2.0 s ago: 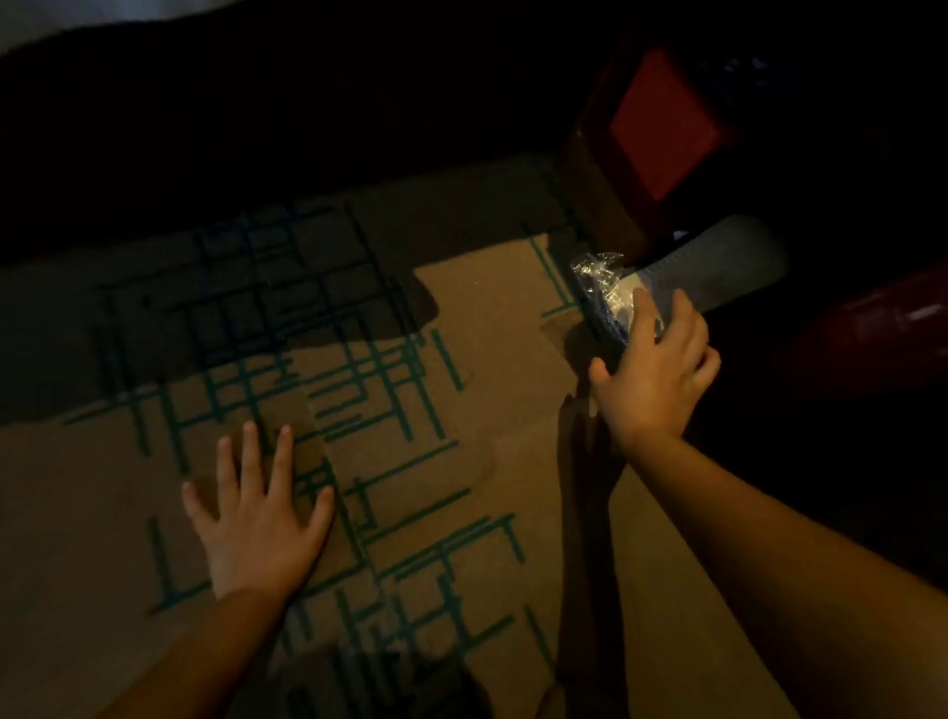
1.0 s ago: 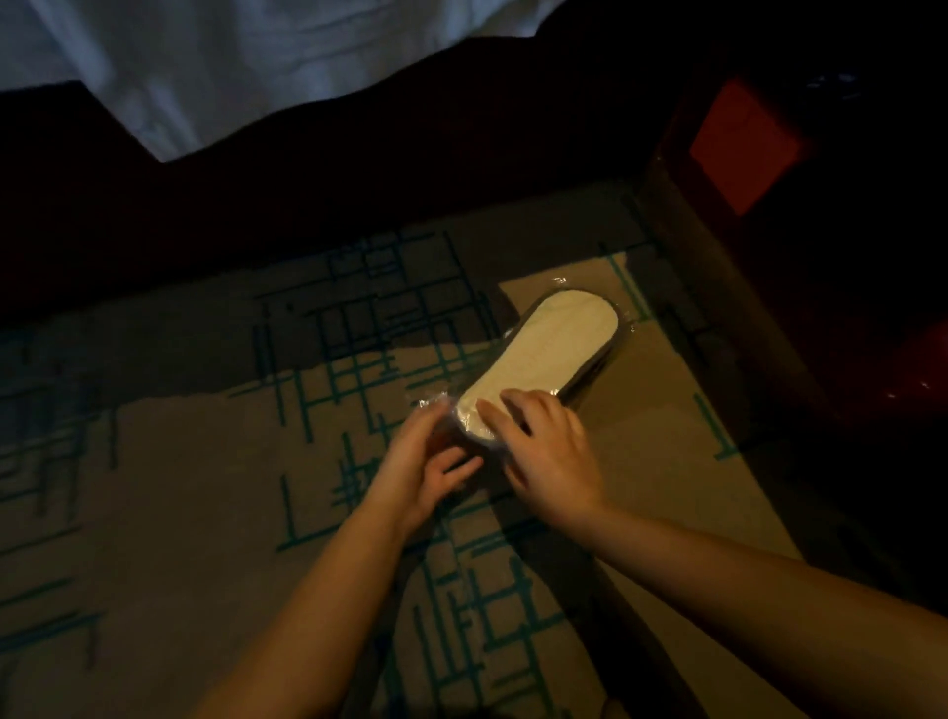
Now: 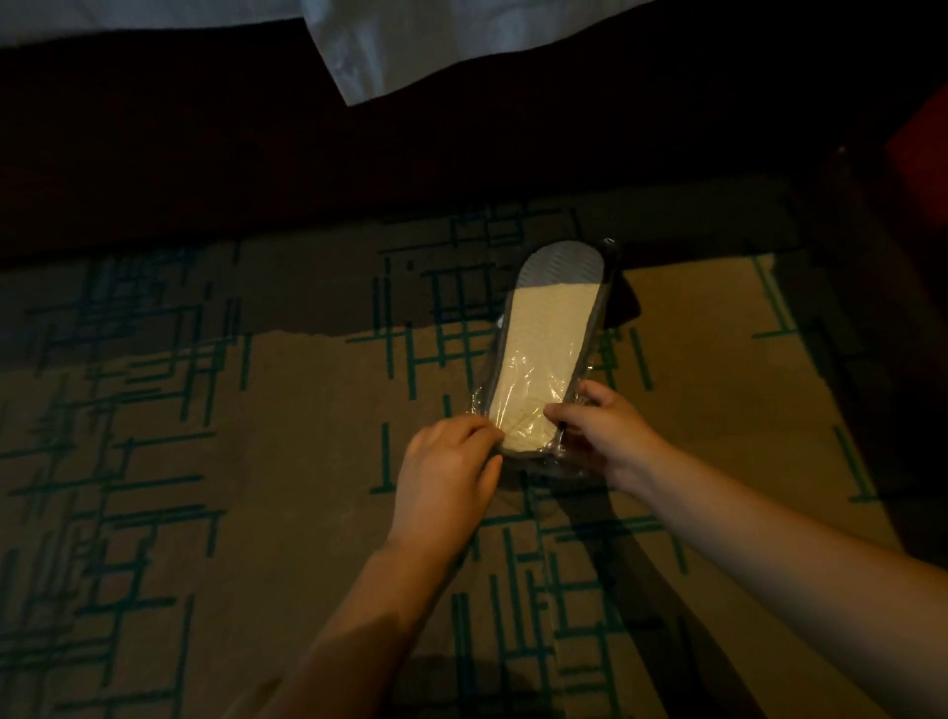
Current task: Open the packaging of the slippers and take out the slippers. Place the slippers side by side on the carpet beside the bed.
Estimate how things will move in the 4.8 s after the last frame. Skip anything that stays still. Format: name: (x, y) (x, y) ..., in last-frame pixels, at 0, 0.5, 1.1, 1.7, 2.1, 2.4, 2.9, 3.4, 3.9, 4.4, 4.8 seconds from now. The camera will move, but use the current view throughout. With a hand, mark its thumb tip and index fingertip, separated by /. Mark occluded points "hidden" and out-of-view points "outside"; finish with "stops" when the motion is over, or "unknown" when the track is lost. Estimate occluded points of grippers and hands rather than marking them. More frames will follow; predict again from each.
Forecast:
white slipper with grey trim: (545, 345) (576, 325) (414, 381) (383, 369) (421, 385) (495, 343) (470, 324) (462, 342) (436, 333) (442, 349) (484, 351)
white slipper with grey trim: (541, 351) (570, 331) (410, 388) (384, 378) (426, 396) (497, 361) (472, 342) (464, 360) (435, 350) (432, 367) (460, 366)
clear plastic slipper bag: (542, 359) (570, 350) (424, 394) (385, 377) (301, 397) (254, 421) (208, 403) stops
left hand: (500, 454)/(505, 427) (411, 459)/(427, 449) (430, 427)/(428, 407) (425, 410)/(418, 401) (336, 422)/(334, 415) (298, 429)/(298, 424) (318, 465)/(273, 435) (329, 435)/(294, 401) (454, 424)/(446, 404) (473, 419)/(455, 405) (503, 432)/(488, 413)
right hand: (541, 410)/(554, 384) (582, 393)/(591, 358) (551, 378)/(554, 347) (491, 407)/(491, 386) (551, 379)/(541, 362) (615, 361)/(611, 349) (588, 354)/(579, 338) (583, 367)/(574, 350) (555, 374)/(549, 353) (509, 425)/(524, 351) (509, 444)/(522, 387)

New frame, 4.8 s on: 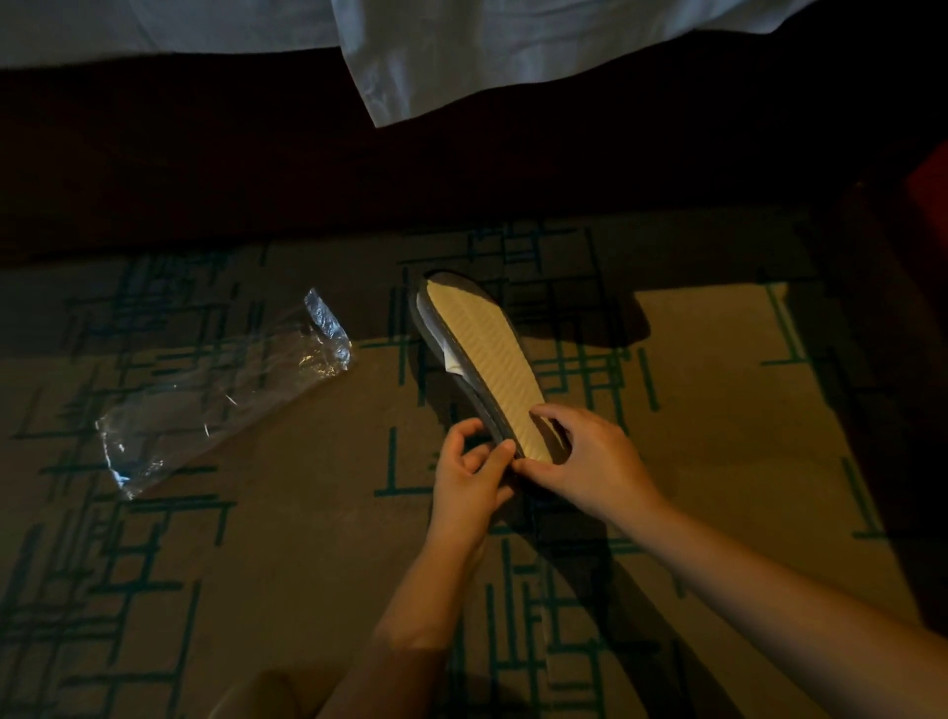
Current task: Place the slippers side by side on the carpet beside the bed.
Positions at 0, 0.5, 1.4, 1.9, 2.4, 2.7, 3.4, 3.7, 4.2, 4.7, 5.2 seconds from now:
white slipper with grey trim: (492, 363) (615, 350) (550, 393) (552, 401) (559, 394) (562, 391) (559, 328) (558, 320) (560, 339) (575, 379) (579, 386)
white slipper with grey trim: (468, 377) (530, 399) (437, 431) (448, 433) (468, 403) (469, 401) (478, 341) (478, 333) (484, 338) (503, 345) (503, 343)
left hand: (507, 444)/(493, 424) (516, 453)/(507, 434) (407, 499)/(401, 474) (460, 553)/(448, 469) (482, 515)/(476, 443) (489, 518)/(480, 453) (493, 445)/(488, 391) (493, 433)/(487, 382) (517, 407)/(485, 379) (499, 444)/(489, 380) (530, 452)/(487, 384)
right hand: (511, 455)/(528, 400) (667, 404)/(656, 384) (558, 501)/(540, 446) (577, 523)/(552, 467) (569, 520)/(559, 465) (565, 514)/(551, 453) (559, 433)/(546, 380) (556, 423)/(546, 370) (544, 448)/(537, 395) (538, 405)/(495, 372) (521, 420)/(493, 372)

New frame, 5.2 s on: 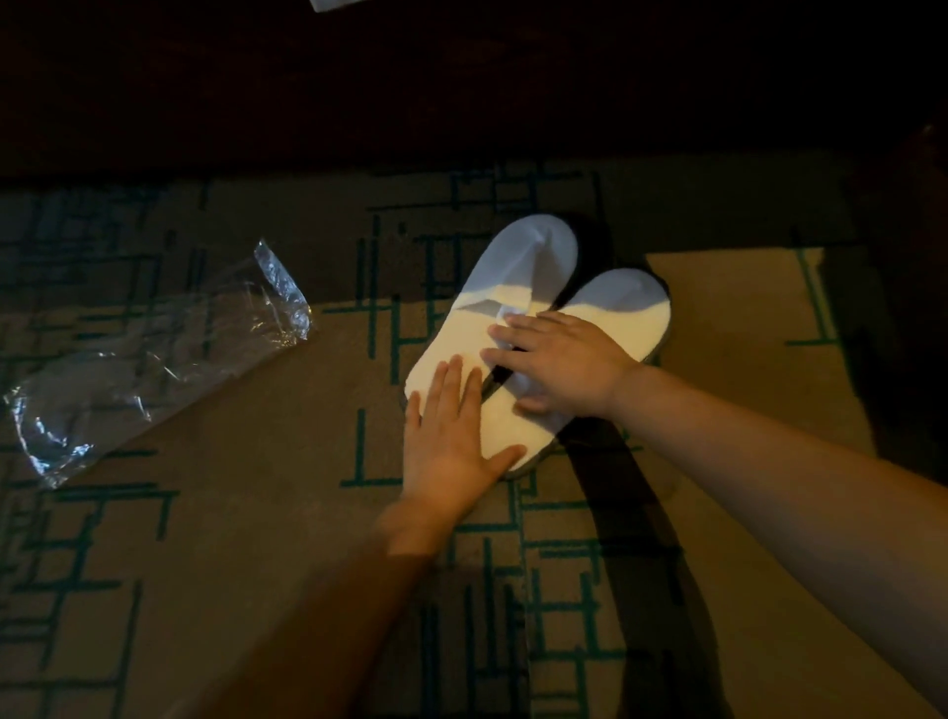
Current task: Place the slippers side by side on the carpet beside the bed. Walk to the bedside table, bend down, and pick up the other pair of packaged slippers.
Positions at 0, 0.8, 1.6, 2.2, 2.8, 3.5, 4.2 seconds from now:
white slipper with grey trim: (578, 368) (521, 484) (479, 413) (464, 355) (464, 296) (465, 289) (445, 263)
white slipper with grey trim: (490, 314) (562, 381) (571, 364) (563, 337) (560, 291) (558, 286) (543, 239)
left hand: (518, 441)/(471, 362) (541, 525)/(491, 419) (509, 541)/(492, 450) (477, 481)/(472, 391) (479, 416)/(474, 332) (479, 404)/(474, 324) (295, 651)/(308, 631)
right hand: (509, 406)/(478, 347) (503, 441)/(512, 384) (560, 492)/(576, 418) (557, 461)/(539, 373) (547, 406)/(538, 324) (549, 402)/(539, 323) (603, 609)/(613, 565)

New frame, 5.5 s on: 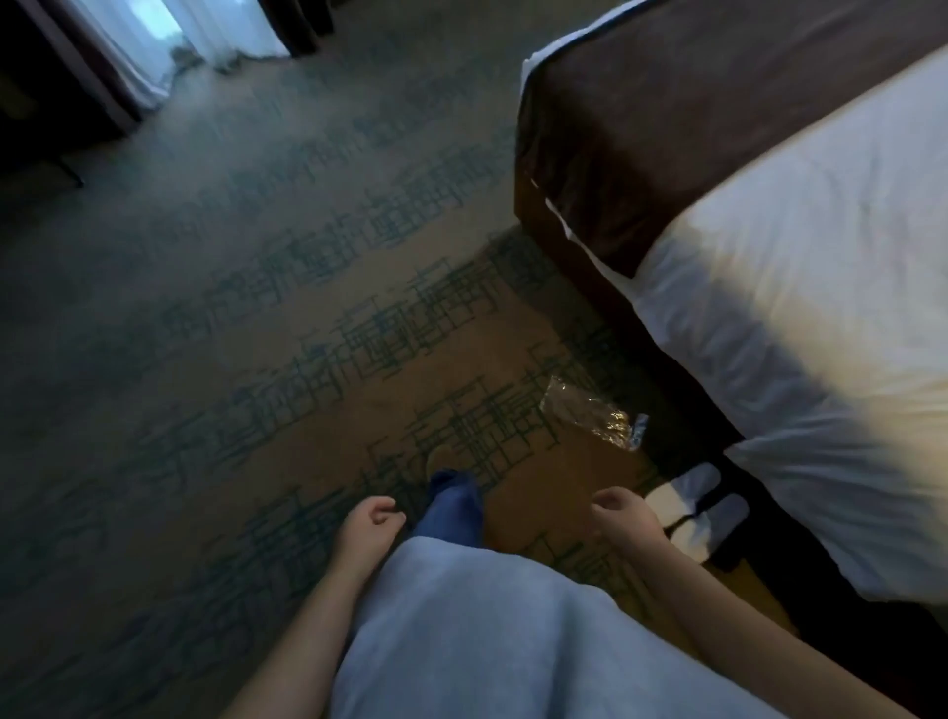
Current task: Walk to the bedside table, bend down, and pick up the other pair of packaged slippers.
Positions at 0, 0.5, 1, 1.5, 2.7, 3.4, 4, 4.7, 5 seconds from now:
left hand: (400, 519)/(393, 511) (301, 354)/(302, 353) (302, 227)/(305, 229) (324, 128)/(328, 132) outside outside outside outside outside
right hand: (587, 504)/(593, 494) (482, 347)/(484, 351) (453, 218)/(456, 221) (446, 84)/(449, 90) outside outside outside outside outside

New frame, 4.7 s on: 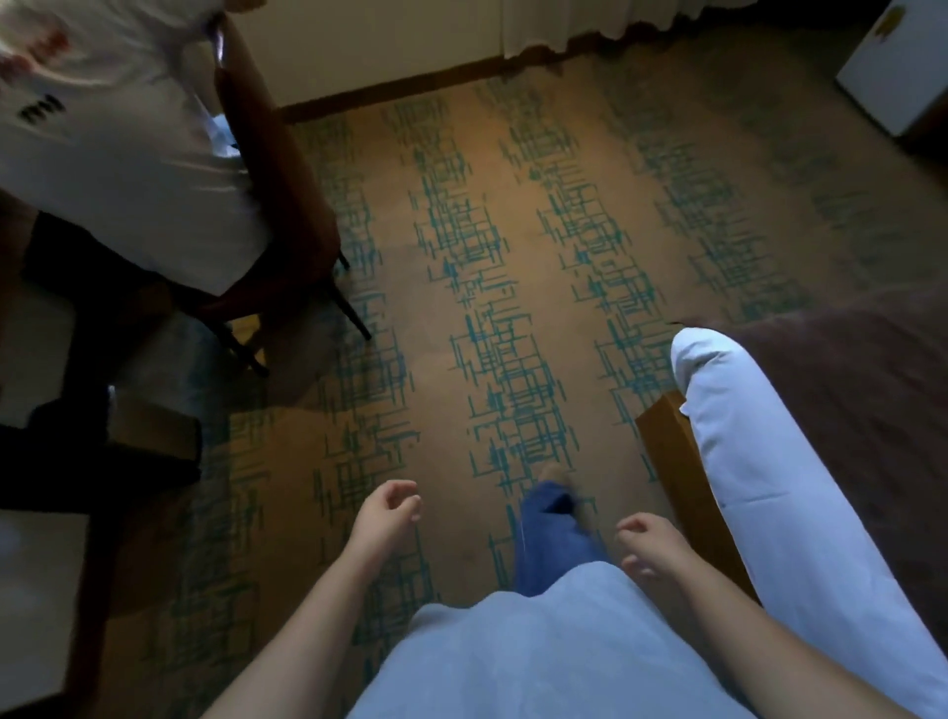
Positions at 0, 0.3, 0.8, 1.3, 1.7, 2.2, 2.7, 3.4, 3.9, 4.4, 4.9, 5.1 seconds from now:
left hand: (415, 499)/(415, 487) (450, 400)/(447, 396) (501, 242)/(501, 241) (567, 89)/(570, 93) (657, 87)/(660, 89) (765, 60)/(765, 63) outside outside outside outside outside (934, 184)/(926, 188)
right hand: (623, 539)/(617, 537) (624, 385)/(617, 388) (659, 242)/(655, 241) (693, 186)/(692, 186) (765, 159)/(763, 167) (907, 97)/(900, 111) outside outside outside outside outside outside

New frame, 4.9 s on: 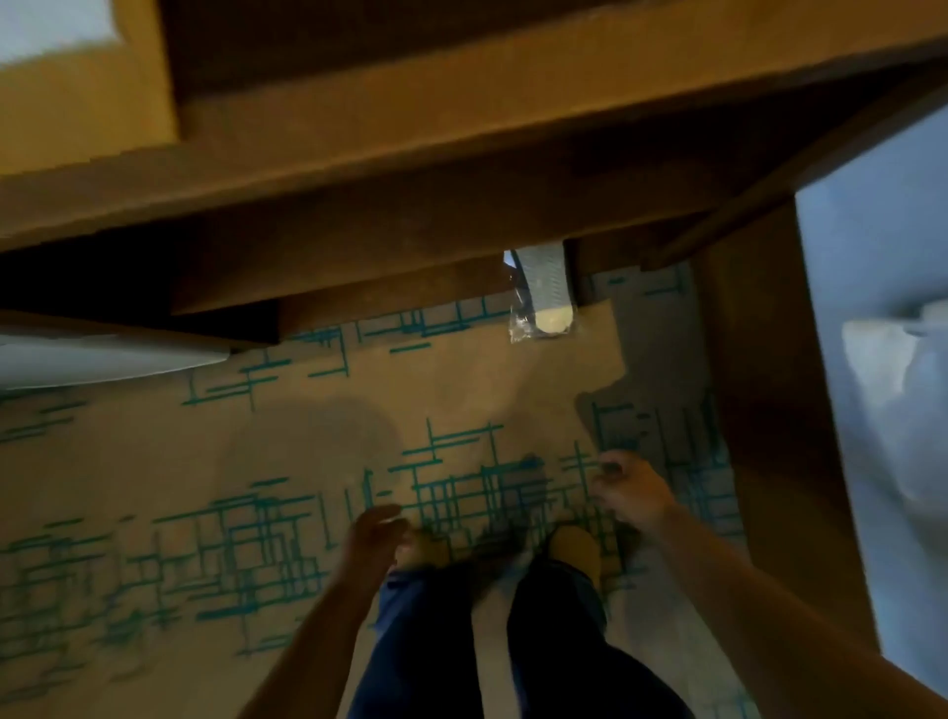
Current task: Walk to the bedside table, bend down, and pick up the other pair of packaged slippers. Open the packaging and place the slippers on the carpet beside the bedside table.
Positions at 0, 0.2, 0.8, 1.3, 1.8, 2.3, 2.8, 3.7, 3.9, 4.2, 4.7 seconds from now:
stacked pair of white slippers: (544, 279) (544, 279) (544, 279) (536, 271) (522, 298) (421, 388) (408, 383) (377, 378) (379, 385) (389, 395) (458, 362)
clear plastic slipper bag: (541, 288) (541, 288) (541, 288) (534, 276) (519, 301) (420, 393) (407, 387) (378, 388) (377, 385) (340, 399) (325, 427)
left hand: (404, 527)/(402, 516) (430, 480)/(424, 470) (470, 383)/(454, 351) (475, 380)/(458, 342) (459, 359)/(446, 338) (431, 403)/(431, 388) (414, 403)/(411, 393) (386, 398)/(386, 391) (395, 402)/(392, 396) (363, 408)/(363, 395) (331, 423)/(359, 418)
right hand: (592, 480)/(595, 470) (574, 442)/(581, 430) (555, 359)/(566, 327) (554, 345)/(541, 294) (510, 360)/(507, 310) (460, 446)/(442, 401) (457, 425)/(449, 411) (444, 414)/(440, 416) (436, 407)/(436, 405) (460, 396)/(457, 397) (521, 369)/(519, 371)

